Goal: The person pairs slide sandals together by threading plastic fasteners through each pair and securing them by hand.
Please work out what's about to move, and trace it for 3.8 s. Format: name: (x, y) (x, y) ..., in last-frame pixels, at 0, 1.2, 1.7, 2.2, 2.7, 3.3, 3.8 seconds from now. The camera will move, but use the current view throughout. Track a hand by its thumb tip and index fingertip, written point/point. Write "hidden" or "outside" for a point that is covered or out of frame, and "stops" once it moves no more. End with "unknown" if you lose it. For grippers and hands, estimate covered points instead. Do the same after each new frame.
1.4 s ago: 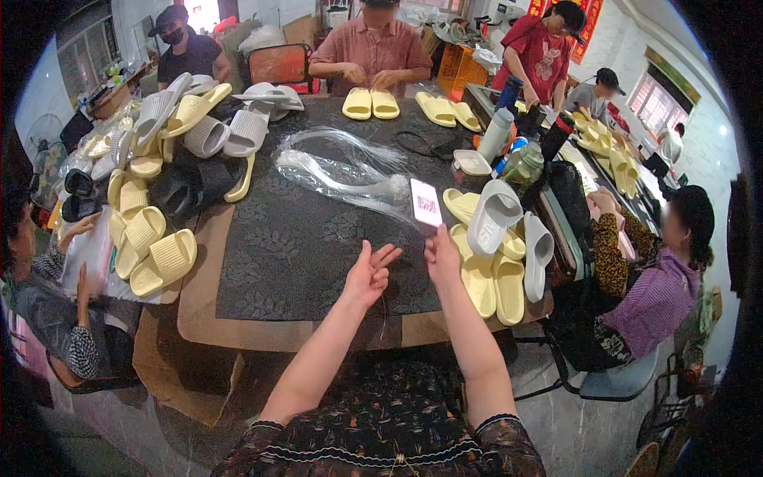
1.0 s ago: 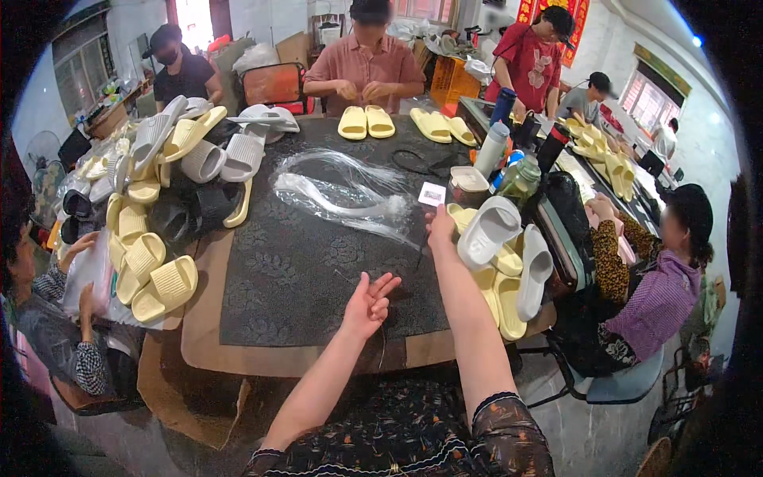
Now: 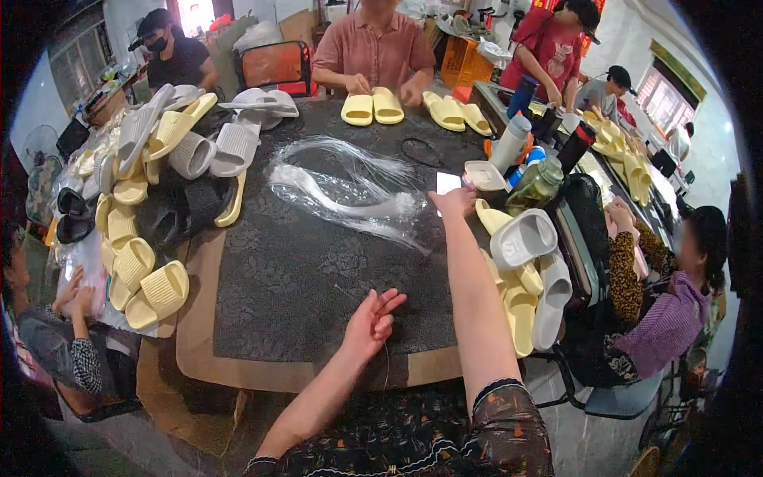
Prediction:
yellow slide sandal: (130, 271) (130, 271) (130, 271) (219, 276) (356, 361) (342, 352) (262, 449)
yellow slide sandal: (157, 295) (157, 295) (157, 295) (243, 320) (425, 356) (402, 353) (372, 330)
left hand: (372, 291)/(393, 293) (379, 294)/(391, 295) (202, 273)/(171, 270) (235, 288)/(224, 278) (382, 351)/(378, 326) (342, 340)/(349, 306) outside
right hand: (432, 194)/(472, 189) (367, 262)/(367, 262) (391, 282)/(380, 285) (349, 331)/(350, 325) (425, 290)/(426, 279) (398, 329)/(418, 299) (381, 314)/(396, 299)

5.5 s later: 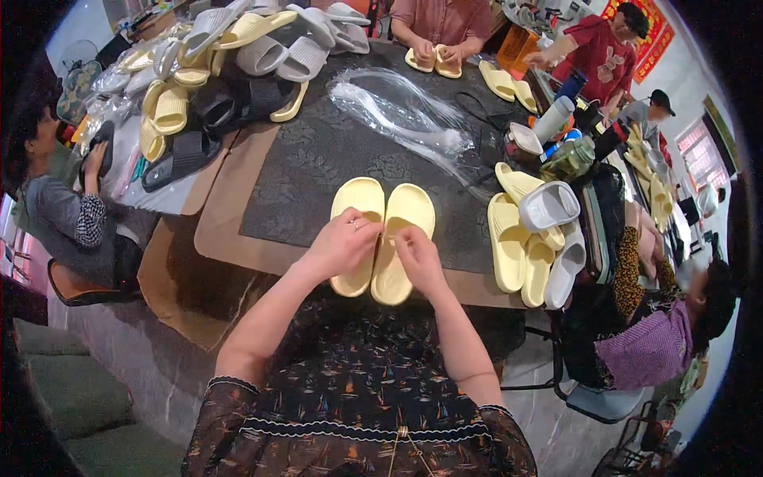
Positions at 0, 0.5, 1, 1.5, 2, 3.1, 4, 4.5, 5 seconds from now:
yellow slide sandal: (355, 234) (353, 237) (355, 233) (353, 236) (354, 235) (347, 236) (411, 266) (475, 270) (533, 191)
yellow slide sandal: (403, 241) (404, 243) (406, 240) (403, 240) (400, 241) (402, 242) (459, 271) (523, 280) (567, 214)
black slide sandal: (181, 160) (181, 160) (181, 160) (181, 160) (181, 160) (181, 160) (320, 220) (391, 256) (391, 256)
black slide sandal: (216, 105) (216, 105) (216, 105) (216, 105) (216, 105) (216, 105) (266, 156) (310, 207) (318, 201)
thin clear plastic fastener: (387, 233) (394, 216) (395, 215) (397, 216) (401, 216) hidden hidden hidden hidden
left hand: (366, 240)/(378, 227) (391, 220)/(391, 215) (391, 220)/(391, 218) (389, 219)/(387, 217) (391, 218)/(390, 214) (203, 159)/(165, 160) (319, 227)/(314, 227) (374, 266)/(382, 258) (287, 216)/(274, 190)
right hand: (397, 242)/(400, 237) (400, 222)/(400, 218) (402, 222)/(403, 220) (405, 221)/(408, 218) (412, 220)/(414, 218) (367, 245)/(394, 246) (436, 269)/(448, 279) (501, 274)/(508, 288) (523, 214)/(545, 200)

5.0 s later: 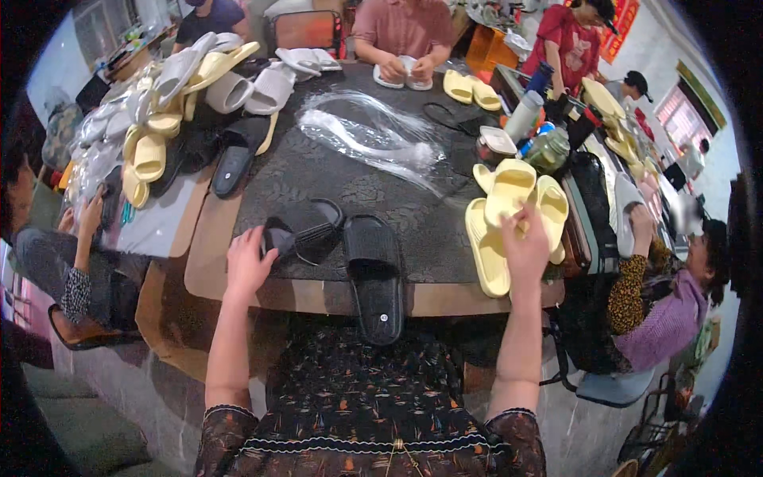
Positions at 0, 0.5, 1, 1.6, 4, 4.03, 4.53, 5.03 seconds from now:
yellow slide sandal: (510, 194) (483, 198) stops
black slide sandal: (374, 277) (395, 274) (401, 279) (403, 286) (399, 291) stops
black slide sandal: (298, 231) (342, 279) (348, 285) (351, 296) stops
thin clear plastic fastener: hidden hidden hidden (372, 200) (386, 203) stops
left hand: (270, 248)/(256, 224) (324, 307)/(314, 270) (369, 227)/(371, 214) (364, 200)/(363, 198) (374, 212)/(371, 208) (375, 211)/(372, 207) stops
right hand: (501, 219)/(523, 202) (411, 266)/(423, 237) (421, 274)/(432, 249) (422, 279)/(430, 259) (383, 212)/(386, 211) (390, 208)/(392, 208) (392, 206)/(394, 206) (399, 202)/(401, 204)

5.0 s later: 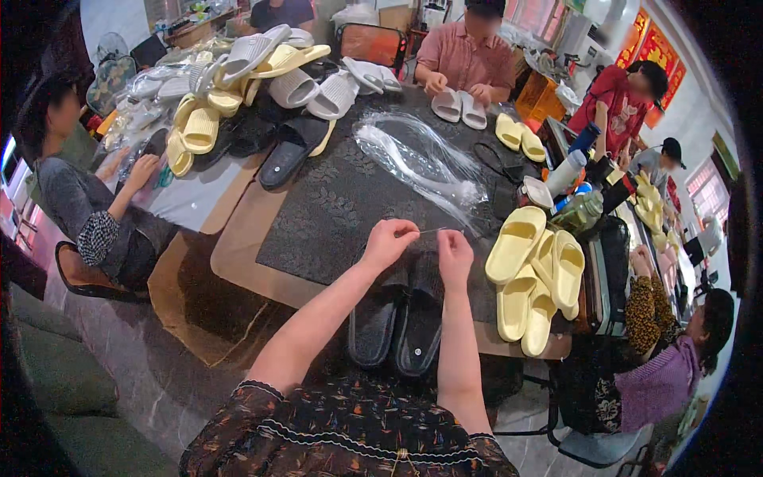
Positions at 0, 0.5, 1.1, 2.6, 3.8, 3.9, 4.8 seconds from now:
black slide sandal: (422, 315) (422, 315) (422, 315) (427, 314) (594, 259) (594, 261) (585, 301)
black slide sandal: (377, 312) (377, 312) (377, 312) (377, 301) (558, 252) (565, 253) (567, 252)
black slide sandal: hidden hidden hidden (226, 185) (373, 267) (373, 267) (371, 301)
black slide sandal: hidden hidden hidden (233, 217) (407, 308) stops
thin clear plastic fastener: (428, 231) (423, 234) (426, 232) (399, 293) hidden hidden hidden
left hand: (417, 235)/(415, 232) (418, 236)/(415, 233) (419, 237)/(417, 236) (215, 210)/(210, 194) (393, 298)/(374, 273) (391, 299)/(378, 272) (413, 230)/(413, 221)
right hand: (437, 233)/(438, 235) (432, 236)/(433, 237) (432, 236)/(433, 238) (394, 306)/(416, 307) (591, 256)/(602, 262) (579, 259)/(585, 259) (422, 229)/(423, 233)

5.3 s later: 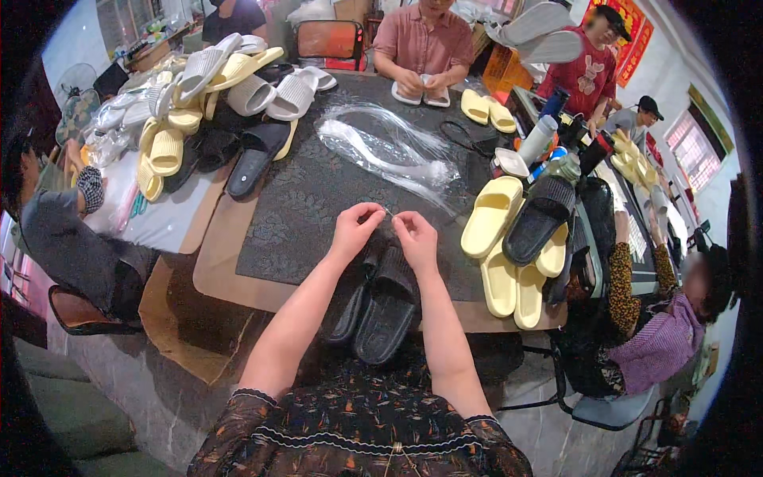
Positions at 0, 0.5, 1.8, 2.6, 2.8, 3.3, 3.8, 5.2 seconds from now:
left hand: (380, 214)/(380, 210) (382, 216)/(381, 214) (388, 223)/(386, 223) (384, 219)/(381, 218) (386, 222)/(383, 220) (322, 218)/(328, 214) (304, 336)/(296, 333) (304, 333)/(298, 315)

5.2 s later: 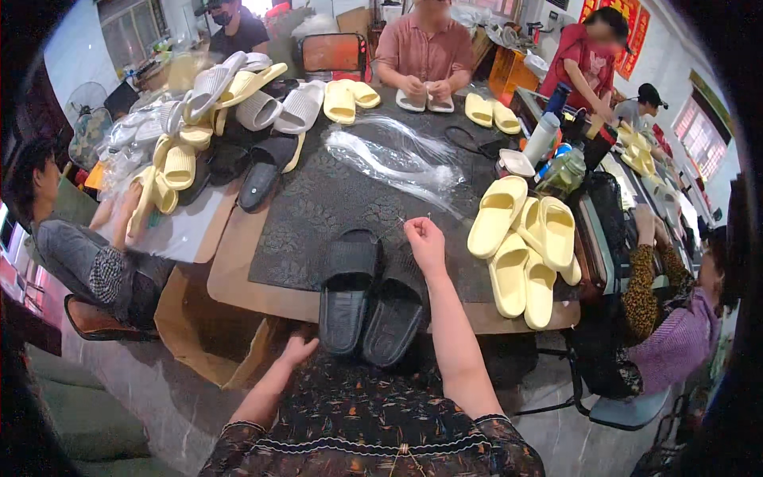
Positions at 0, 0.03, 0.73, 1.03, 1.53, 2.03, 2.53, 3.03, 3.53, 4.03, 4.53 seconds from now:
thin clear plastic fastener: (402, 221) (403, 220) (406, 222) (401, 221) (403, 222) (403, 224) (401, 224) (390, 228) (388, 229) hidden hidden
left hand: (318, 340)/(312, 323) (319, 340)/(313, 321) (326, 343)/(324, 328) (320, 345)/(317, 337) (323, 346)/(320, 330) (329, 339)/(326, 328) (306, 336)/(294, 329) (367, 238)/(362, 220) (378, 233)/(377, 231) (273, 190)/(263, 179) (284, 204)/(263, 190)
right hand: (408, 225)/(409, 227) (407, 224)/(408, 226) (410, 225)/(411, 228) (407, 225)/(407, 227) (408, 225)/(409, 226) (408, 226)/(410, 228) (407, 225)/(409, 227) (399, 230)/(399, 229) (400, 229)/(402, 225) (390, 304)/(400, 292) (363, 310)/(391, 300)

